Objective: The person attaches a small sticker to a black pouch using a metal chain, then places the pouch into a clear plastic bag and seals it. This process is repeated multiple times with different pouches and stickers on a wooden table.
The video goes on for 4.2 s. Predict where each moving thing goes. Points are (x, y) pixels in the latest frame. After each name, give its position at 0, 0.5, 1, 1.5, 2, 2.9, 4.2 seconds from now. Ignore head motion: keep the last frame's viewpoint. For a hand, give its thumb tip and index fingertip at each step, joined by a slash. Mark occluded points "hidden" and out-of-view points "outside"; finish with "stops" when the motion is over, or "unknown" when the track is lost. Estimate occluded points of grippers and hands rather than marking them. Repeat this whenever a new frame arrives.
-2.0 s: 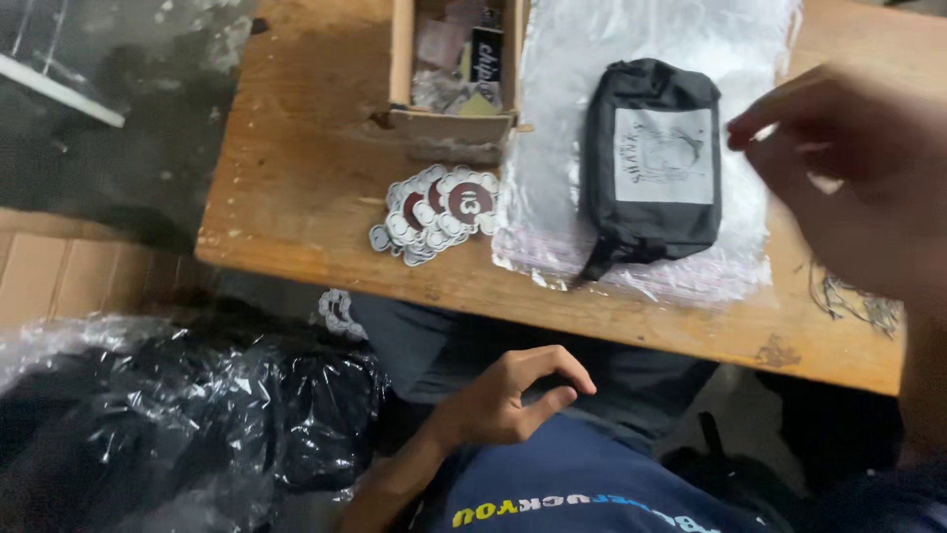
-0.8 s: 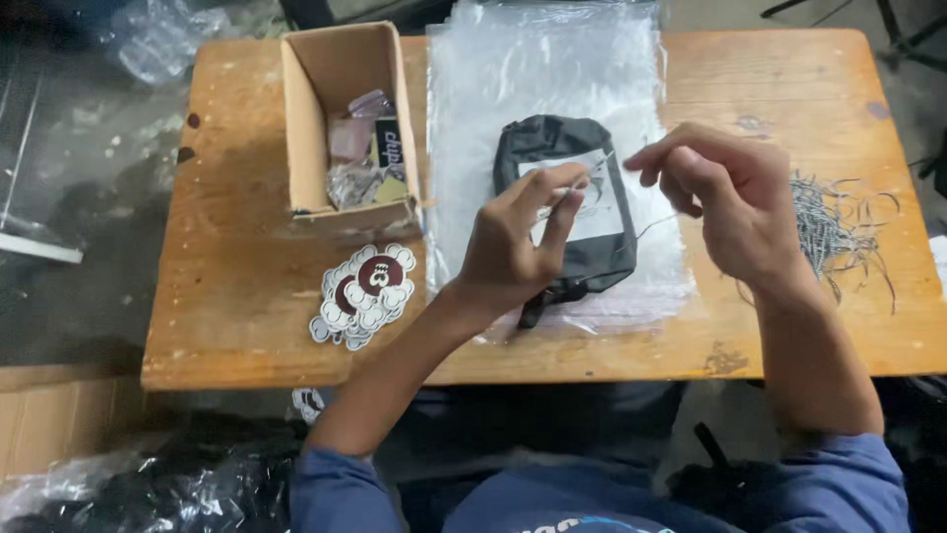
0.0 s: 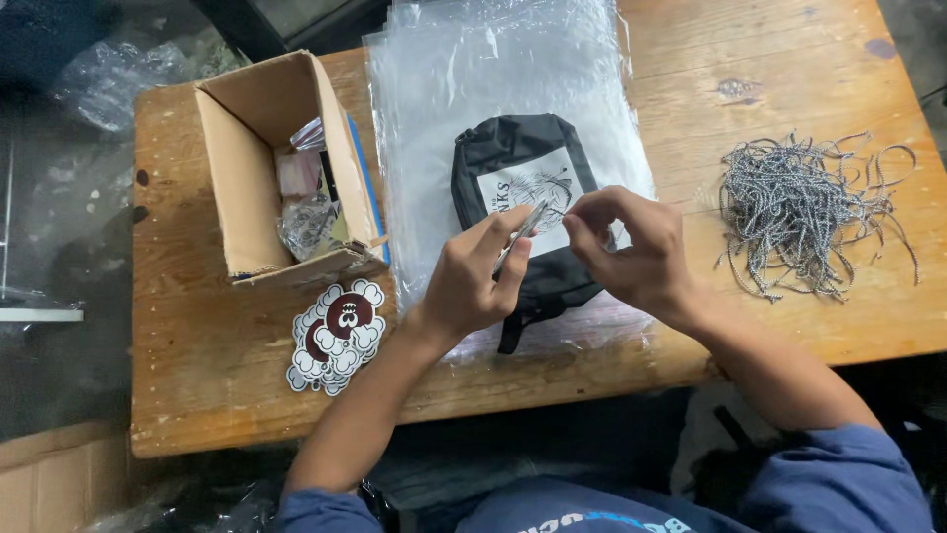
black pouch with white printed patch: (527, 210) (527, 210) (527, 210) (527, 210) (521, 197) (512, 173) (511, 172)
skull and crossbones tag: (522, 231) (542, 231) (525, 236) (524, 246) (515, 228) hidden hidden
black and white braided string: (559, 212) (560, 213) (574, 210) (587, 210) (575, 194) hidden hidden
left hand: (526, 238)/(543, 212) (536, 243)/(546, 224) (529, 244)/(547, 226) (526, 275)/(539, 215) (481, 200)/(453, 167) (513, 254)/(541, 246) (502, 264)/(511, 259)
right hand: (563, 215)/(566, 218) (558, 224)/(552, 197) (594, 192)/(583, 186) (622, 186)/(619, 178) (602, 175)/(603, 172) (566, 236)/(558, 233) (541, 244)/(527, 237)

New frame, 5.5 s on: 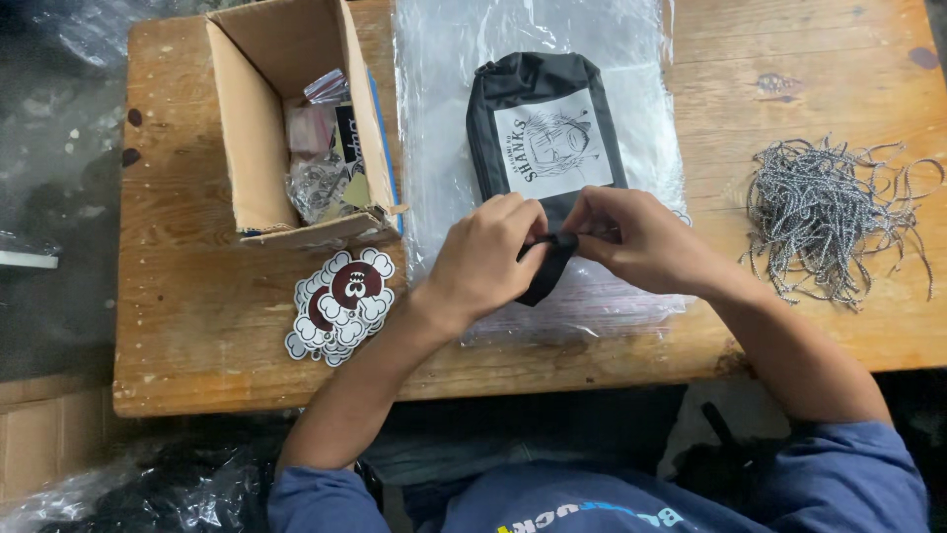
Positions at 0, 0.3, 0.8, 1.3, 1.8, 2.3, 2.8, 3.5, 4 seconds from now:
black and white braided string: hidden hidden (578, 234) (577, 215) (554, 206) (557, 224) (559, 227) (559, 223) (562, 217)
left hand: (542, 245)/(541, 238) (546, 235)/(539, 238) (546, 206)/(546, 218) (556, 207)/(564, 200) (555, 206)/(554, 206) (549, 212)/(560, 204) (558, 220)/(573, 217) (555, 216)/(566, 219) (553, 214)/(564, 220)
right hand: (572, 245)/(571, 238) (575, 245)/(572, 235) (597, 212)/(576, 202) (567, 200)/(566, 186) (560, 214)/(551, 196) (563, 223)/(563, 220) (565, 210)/(561, 211) (565, 225)/(567, 229) (565, 214)/(564, 205)

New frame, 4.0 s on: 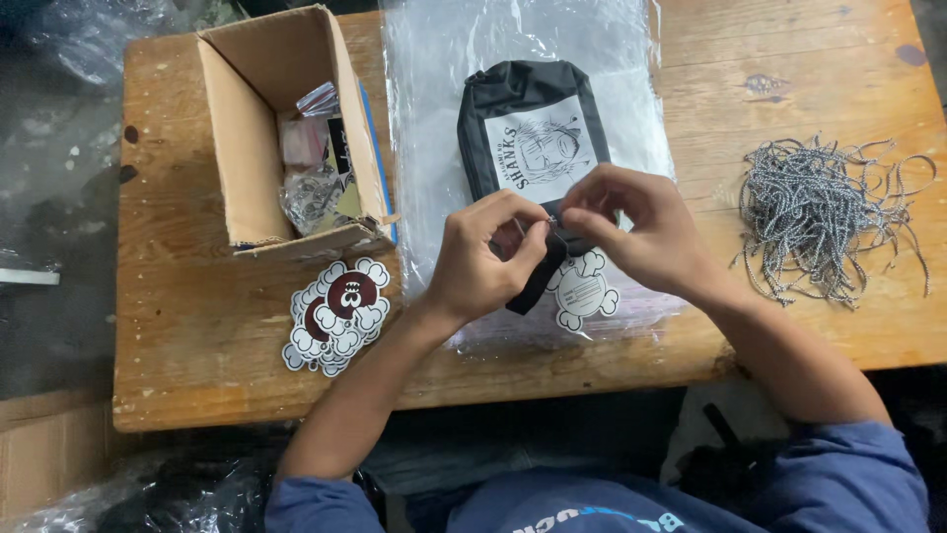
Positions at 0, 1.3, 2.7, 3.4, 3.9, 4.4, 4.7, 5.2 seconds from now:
black pouch with white printed patch: (536, 152) (536, 152) (536, 152) (533, 167) (535, 165) (629, 203) (672, 298) (705, 358)
skull and crossbones tag: (580, 292) (580, 292) (587, 291) (576, 164) (536, 172) (626, 216) (660, 301) (709, 366)
black and white braided string: (553, 224) (552, 228) (560, 236) (560, 236) (549, 228) (642, 310) (711, 368) (801, 441)
left hand: (545, 221)/(556, 226) (543, 219)/(549, 229) (525, 217)/(528, 211) (505, 195)/(485, 172) (502, 176)/(450, 157) (589, 204)/(552, 231) (526, 275)/(512, 260) (520, 245)/(510, 251)
right hand: (557, 220)/(556, 211) (557, 223)/(550, 222) (587, 305)/(611, 259) (608, 195)/(593, 183) (600, 190)/(626, 180) (673, 309)/(696, 252) (732, 357)/(740, 329) (810, 427)/(796, 381)

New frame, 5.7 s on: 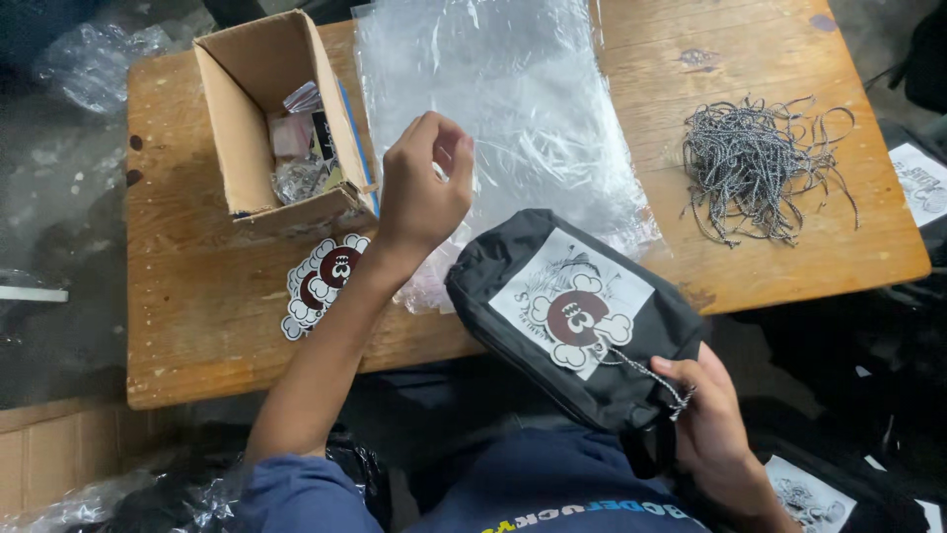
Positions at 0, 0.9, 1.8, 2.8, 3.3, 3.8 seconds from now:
black pouch with white printed patch: (574, 315) (544, 236) (484, 116) (525, 105) (527, 123) (523, 129)
skull and crossbones tag: (579, 320) (509, 253) (435, 139) (493, 118) (501, 135) (494, 149)
black and white braided string: (653, 378) (546, 294) hidden hidden (525, 173) (511, 180)
clear plastic bag: (496, 126) (492, 130) (462, 128) (477, 135) (485, 134) (477, 144)
left hand: (463, 139)/(462, 151) (495, 175)/(491, 179) (514, 227)/(504, 183) (412, 250)/(405, 245) (442, 251)/(441, 244) (447, 250)/(476, 208)
right hand: (659, 364)/(648, 333) (566, 281)/(569, 262) (506, 176)/(514, 178) (535, 154)/(548, 151) (551, 220)/(577, 182) (513, 269)/(569, 199)

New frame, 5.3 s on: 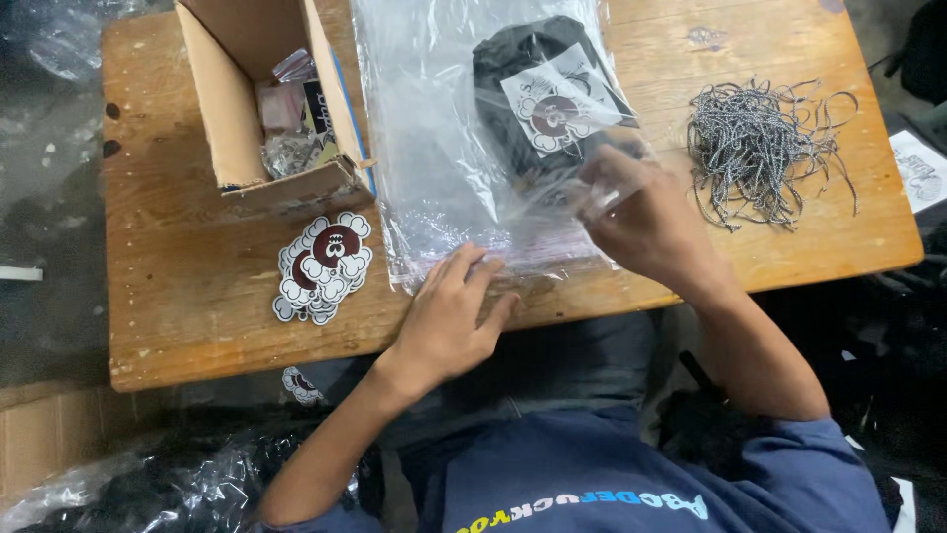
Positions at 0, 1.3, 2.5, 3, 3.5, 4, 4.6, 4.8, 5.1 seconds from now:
small sticker with round logo: hidden hidden hidden hidden (493, 204) (595, 247) (571, 275) (565, 222) (553, 152)
left hand: (512, 295)/(503, 260) (332, 204)/(301, 151) (341, 243)/(320, 188) (358, 226)/(312, 166) (498, 207)/(492, 219) (606, 232)/(592, 261) (515, 244)/(521, 237) (538, 219)/(537, 220) (563, 205)/(558, 204)
right hand: (578, 201)/(578, 178) (400, 138)/(407, 130) (334, 133)/(334, 133) (264, 71)/(247, 82) (512, 229)/(526, 164) (618, 260)/(628, 255) (580, 306)/(580, 278) (556, 279)/(562, 234) (515, 235)/(535, 181)

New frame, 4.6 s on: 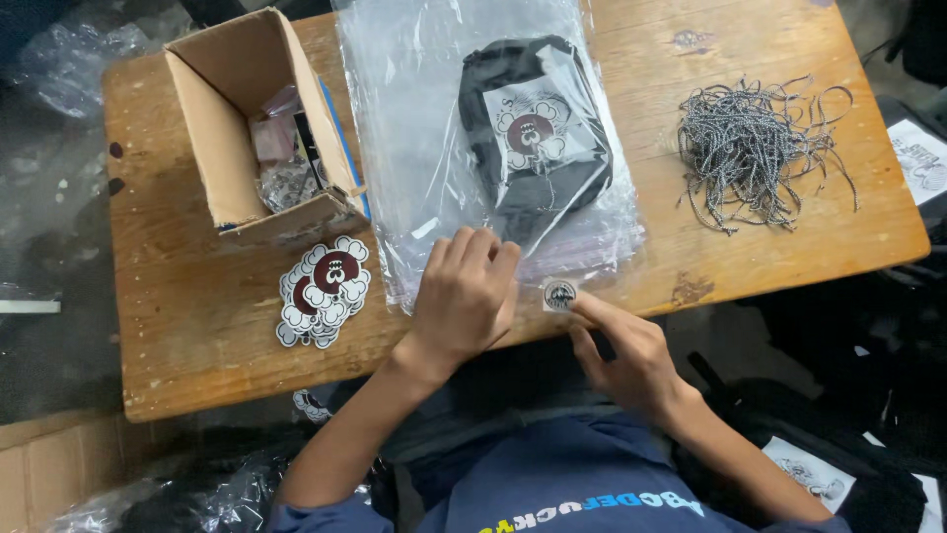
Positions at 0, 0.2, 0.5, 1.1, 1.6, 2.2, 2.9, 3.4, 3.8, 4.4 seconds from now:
black pouch with white printed patch: (534, 127) (534, 127) (534, 127) (534, 127) (534, 127) (534, 127) (540, 137) (538, 136) (533, 133) (574, 67)
clear plastic bag: (481, 145) (478, 144) (479, 145) (480, 142) (482, 148) (483, 143) (483, 122) (485, 118) (479, 120) (533, 50)
small sticker with round logo: (559, 295) (549, 244) (534, 174) hidden hidden hidden hidden hidden hidden hidden
left hand: (502, 267)/(506, 261) (519, 245)/(518, 246) (541, 231)/(536, 231) (508, 267)/(516, 237) (429, 316)/(446, 283) (410, 306)/(406, 309) (403, 218)/(398, 217) (427, 234)/(425, 212) (488, 255)/(510, 200) (425, 186)/(398, 144)
right hand: (570, 325)/(568, 297) (544, 300)/(546, 255) (502, 256)/(518, 203) (489, 235)/(538, 196) (662, 273)/(654, 265) (647, 252)/(651, 250) (633, 153)/(638, 151) (620, 158)/(626, 157) (636, 134)/(665, 114) (595, 111)/(630, 75)

